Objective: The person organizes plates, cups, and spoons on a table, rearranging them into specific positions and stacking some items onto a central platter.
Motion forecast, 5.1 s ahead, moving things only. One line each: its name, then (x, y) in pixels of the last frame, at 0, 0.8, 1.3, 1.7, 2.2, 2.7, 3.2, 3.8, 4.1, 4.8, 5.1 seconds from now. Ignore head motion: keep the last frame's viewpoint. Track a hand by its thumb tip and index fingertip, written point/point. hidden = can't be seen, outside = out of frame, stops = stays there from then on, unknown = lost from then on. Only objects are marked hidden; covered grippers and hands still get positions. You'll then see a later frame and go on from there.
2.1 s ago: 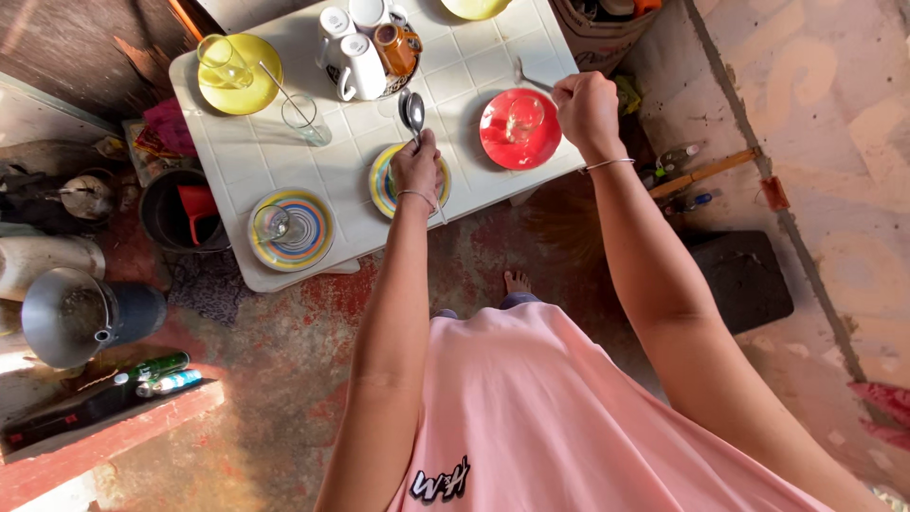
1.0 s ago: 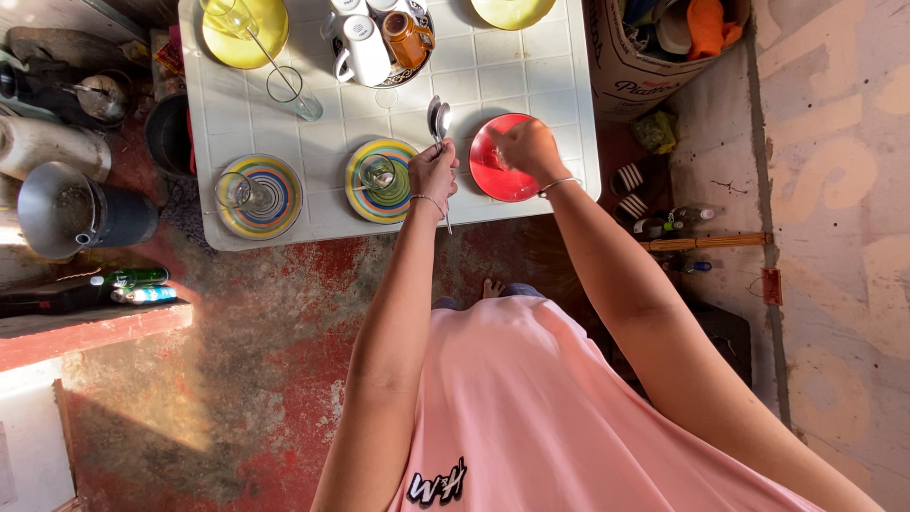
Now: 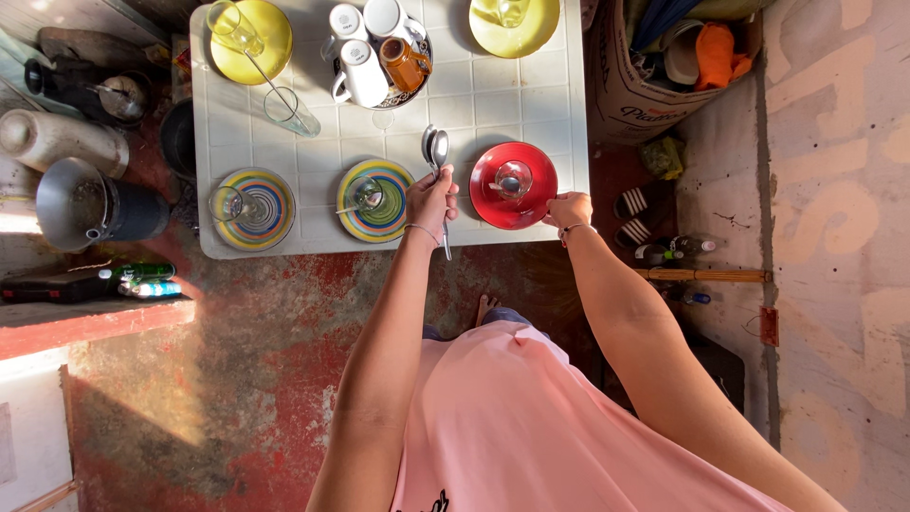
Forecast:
metal spoon: (441, 174) (457, 108) (493, 4) outside outside outside outside stops
metal spoon: (434, 169) (445, 94) (428, 57) (421, 32) (425, 16) (411, 19) outside outside outside (201, 8) (213, 18)
left hand: (448, 169)/(456, 174) (449, 83)/(470, 76) (442, 53)/(454, 57) (434, 40)/(434, 47) (430, 34)/(434, 31) (416, 41)/(419, 32) (350, 24)/(352, 19) outside outside (197, 5)/(195, 8) (214, 17)/(202, 18)
right hand: (548, 202)/(549, 203) (463, 141)/(465, 148) (527, 6)/(524, 16) outside outside outside outside outside outside outside (303, 20)/(310, 17)

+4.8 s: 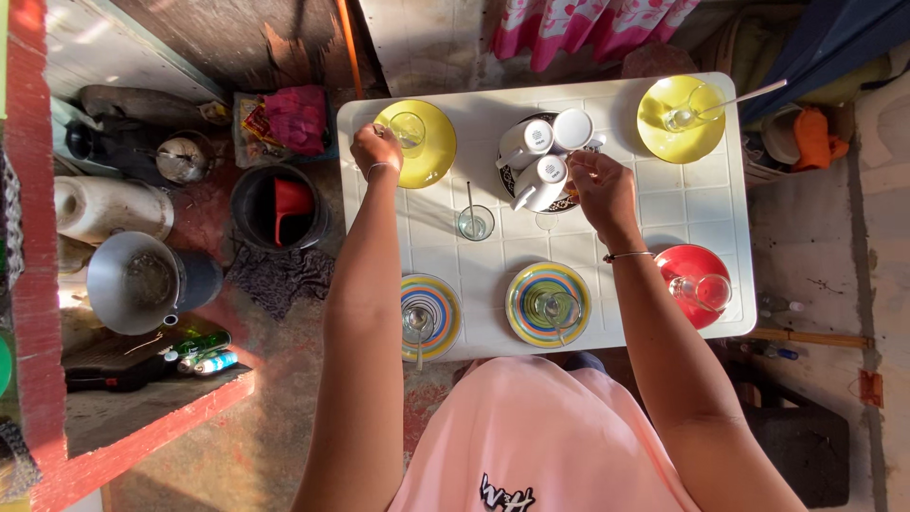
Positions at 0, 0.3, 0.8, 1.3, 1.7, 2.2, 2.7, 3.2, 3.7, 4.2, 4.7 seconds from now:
clear drinking glass: (475, 223) (475, 223) (475, 223) (451, 214) (373, 214) stops
left hand: (389, 129)/(384, 132) (399, 138)/(382, 137) (479, 245)/(444, 184) (461, 236)/(435, 203) (388, 233)/(355, 206) (390, 234)/(348, 209) (424, 205)/(352, 174) (487, 240)/(429, 212) (503, 256)/(454, 229) (497, 298)/(481, 281) (513, 321)/(493, 297)
right hand: (574, 165)/(571, 157) (569, 182)/(565, 173) (504, 193)/(502, 182) (485, 216)/(486, 205) (469, 221)/(470, 209) (487, 226)/(489, 215) (598, 195)/(594, 192) (568, 201)/(566, 201) (556, 217)/(555, 217) (568, 256)/(568, 254) (586, 296)/(581, 282)

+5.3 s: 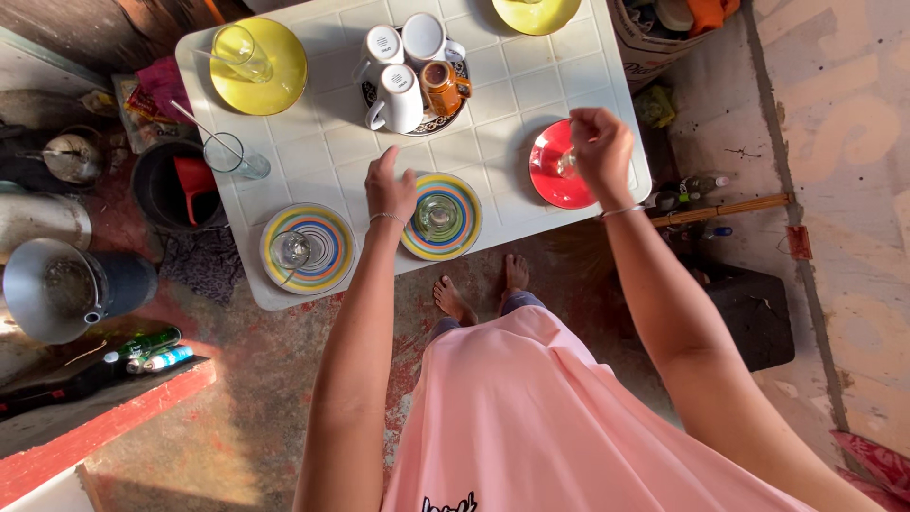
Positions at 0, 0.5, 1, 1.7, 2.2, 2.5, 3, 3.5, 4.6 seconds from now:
plain white mug: (400, 98) (400, 98) (400, 98) (400, 98) (404, 100) (398, 98) (400, 96) (397, 95) (381, 118)
left hand: (407, 171)/(394, 148) (524, 178)/(512, 155) (533, 186)/(517, 165) (492, 135)/(471, 113) (424, 109)/(378, 70) (411, 104)/(380, 56) (409, 107)/(383, 61) (414, 103)/(378, 63) (337, 114)/(367, 119)
right hand: (574, 120)/(573, 113) (616, 153)/(625, 147) (619, 167)/(619, 161) (547, 80)/(541, 84) (468, 78)/(477, 105) (457, 92)/(459, 94) (468, 90)/(466, 93) (470, 97)/(475, 95) (459, 98)/(461, 88)

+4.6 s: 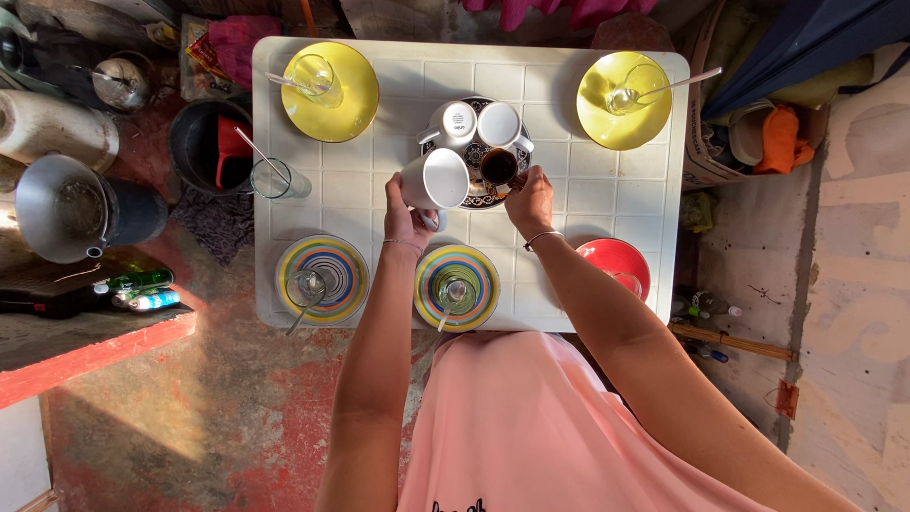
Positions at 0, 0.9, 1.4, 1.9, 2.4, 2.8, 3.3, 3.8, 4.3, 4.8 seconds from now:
metal spoon: (599, 287) (599, 287) (599, 287) (599, 287) (599, 287) (599, 287) (599, 287) (603, 276) (635, 273) (656, 194)
plain white mug: (435, 181) (458, 194) (551, 167) (634, 173) (623, 178) (630, 184) (631, 175) stops
brown ceramic mug: (499, 168) (501, 175) (501, 175) (518, 157) (526, 159) (528, 176) (570, 203) (583, 226) (574, 242) (587, 250)
left hand: (394, 175)/(422, 184) (421, 171)/(449, 191) (466, 161)/(455, 167) (508, 186)/(471, 141) (522, 180)/(474, 141) (513, 186)/(483, 154) (544, 219)/(533, 176) (556, 230)/(554, 190) (546, 237)/(545, 197) (548, 242)/(547, 203)
right hand: (518, 185)/(524, 177) (469, 205)/(475, 187) (574, 173)/(565, 176) (655, 186)/(648, 178) (641, 183)/(641, 188) (650, 181)/(674, 163) (656, 203)/(659, 204) (626, 303)/(606, 267) (655, 280)/(654, 269) (669, 202)/(672, 192)

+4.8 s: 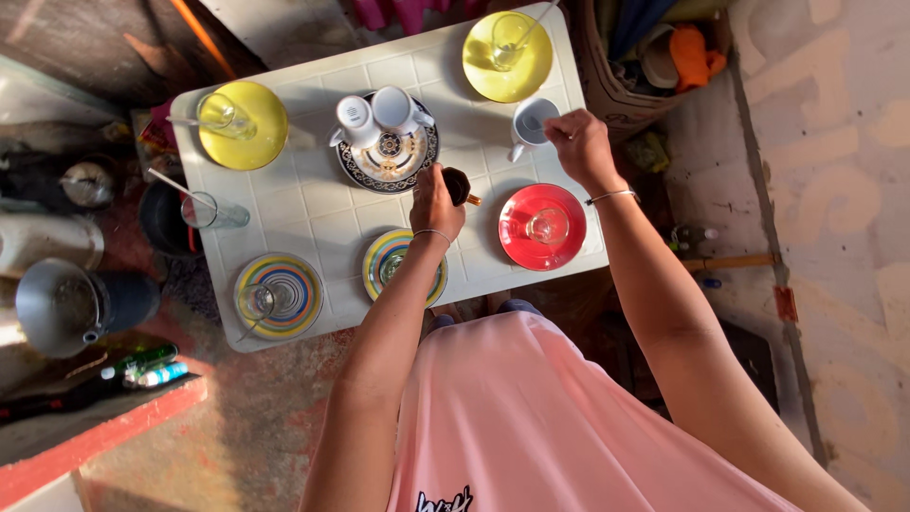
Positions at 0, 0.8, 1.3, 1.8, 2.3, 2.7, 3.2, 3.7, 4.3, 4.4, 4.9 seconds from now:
brown ceramic mug: (452, 186) (420, 185) (340, 191) (309, 196) (313, 207) (313, 221) (269, 237) (262, 207) (253, 196) stops
white mug with blue and red logo: (394, 110) (394, 110) (394, 110) (382, 102) (394, 95) (376, 109) (338, 180) (344, 189) (388, 191) (389, 190) (382, 199)
left hand: (458, 203)/(442, 166) (432, 202)/(405, 166) (363, 205)/(333, 181) (334, 212)/(304, 186) (336, 219)/(305, 195) (335, 228)/(302, 209) (294, 238)/(253, 228) (284, 215)/(240, 196) (317, 211)/(257, 182) (347, 204)/(300, 173) (384, 204)/(386, 189)
right hand: (547, 132)/(546, 121) (528, 122)/(539, 114) (439, 111)/(438, 138) (426, 111)/(423, 123) (440, 113)/(435, 116) (419, 136)/(428, 129) (388, 204)/(392, 190) (393, 225)/(400, 213) (416, 227)/(419, 220) (417, 226)/(424, 221) (414, 228)/(415, 221)

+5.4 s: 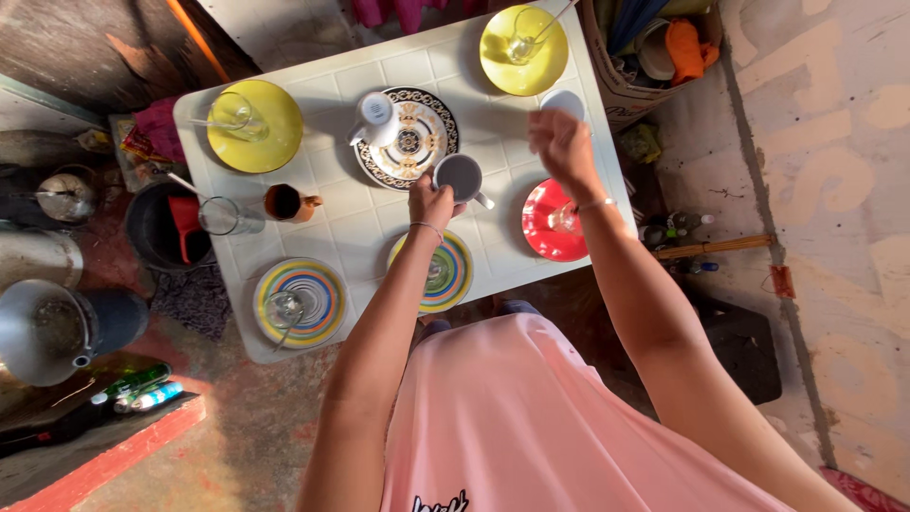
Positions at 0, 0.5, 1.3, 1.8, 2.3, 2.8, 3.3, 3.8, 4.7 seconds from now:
metal spoon: (545, 28) (534, 28) (498, 125) (484, 177) (483, 165) (483, 165) (469, 65) outside (349, 24)
black-and-white patterned platter: (407, 139) (407, 139) (407, 139) (407, 139) (407, 139) (407, 139) (407, 139) (376, 142) (373, 157)
white mug with blue and red logo: (456, 179) (462, 172) (464, 194) (469, 198) (476, 195) (475, 197) (443, 108) (369, 34) (344, 60)
left hand: (447, 190)/(452, 170) (453, 182)/(441, 162) (459, 204)/(453, 190) (455, 206)/(433, 196) (419, 207)/(393, 184) (401, 220)/(376, 193) (373, 198)/(359, 189) (370, 181)/(365, 192) (361, 196)/(360, 206)
right hand: (533, 134)/(530, 117) (542, 35)/(545, 4) (518, 107)/(513, 102) (494, 168)/(487, 165) (499, 171)/(494, 172) (486, 201)/(495, 217) (463, 113)/(469, 130) (386, 38)/(399, 55) (354, 60)/(376, 83)

